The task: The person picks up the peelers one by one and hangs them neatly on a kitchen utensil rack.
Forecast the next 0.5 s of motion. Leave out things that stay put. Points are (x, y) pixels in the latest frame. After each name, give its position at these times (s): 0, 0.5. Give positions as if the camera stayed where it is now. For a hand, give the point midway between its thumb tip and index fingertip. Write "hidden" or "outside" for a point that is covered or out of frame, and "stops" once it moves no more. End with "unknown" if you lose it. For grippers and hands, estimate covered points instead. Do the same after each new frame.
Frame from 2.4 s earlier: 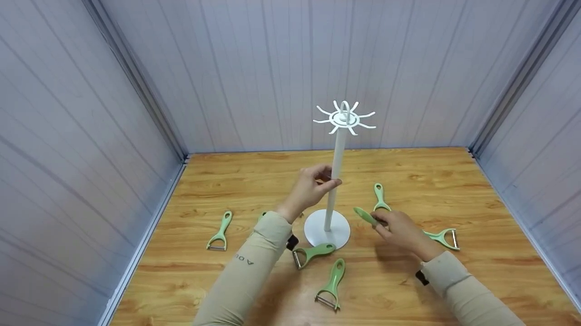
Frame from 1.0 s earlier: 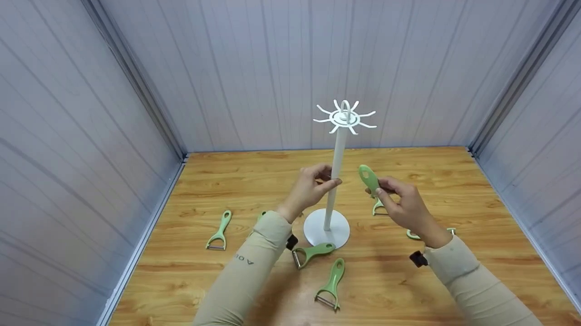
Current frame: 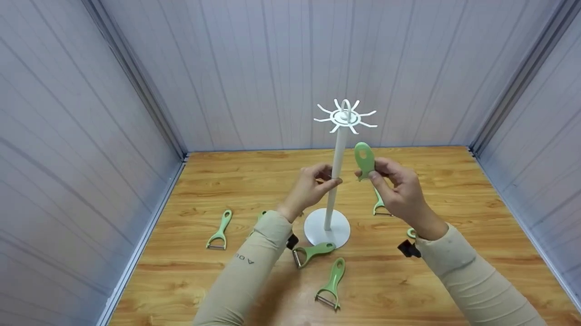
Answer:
green Y-shaped peeler: (366, 162) (362, 151)
right hand: (363, 167) (358, 156)

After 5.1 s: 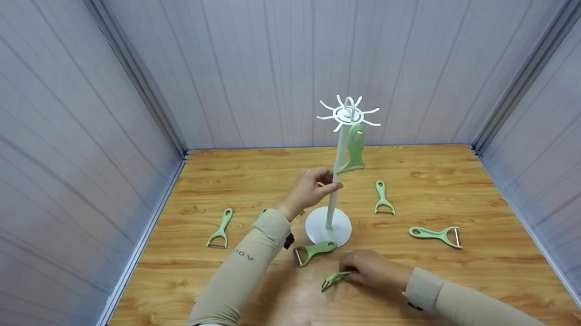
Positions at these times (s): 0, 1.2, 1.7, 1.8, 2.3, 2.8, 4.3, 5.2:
green Y-shaped peeler: (339, 277) (358, 245) (375, 237) (376, 235) (376, 223) (375, 210) (387, 169) (391, 145)
right hand: (340, 276) (355, 240) (372, 232) (371, 230) (367, 220) (368, 208) (383, 168) (387, 142)

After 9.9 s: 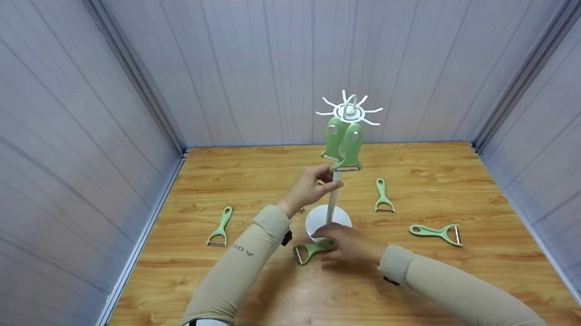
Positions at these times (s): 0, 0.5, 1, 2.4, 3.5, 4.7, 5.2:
green Y-shaped peeler: (315, 248) (314, 249) (320, 250) (345, 217) (369, 189) (380, 153) (381, 144)
right hand: (314, 247) (314, 250) (321, 250) (347, 222) (366, 188) (376, 146) (380, 135)

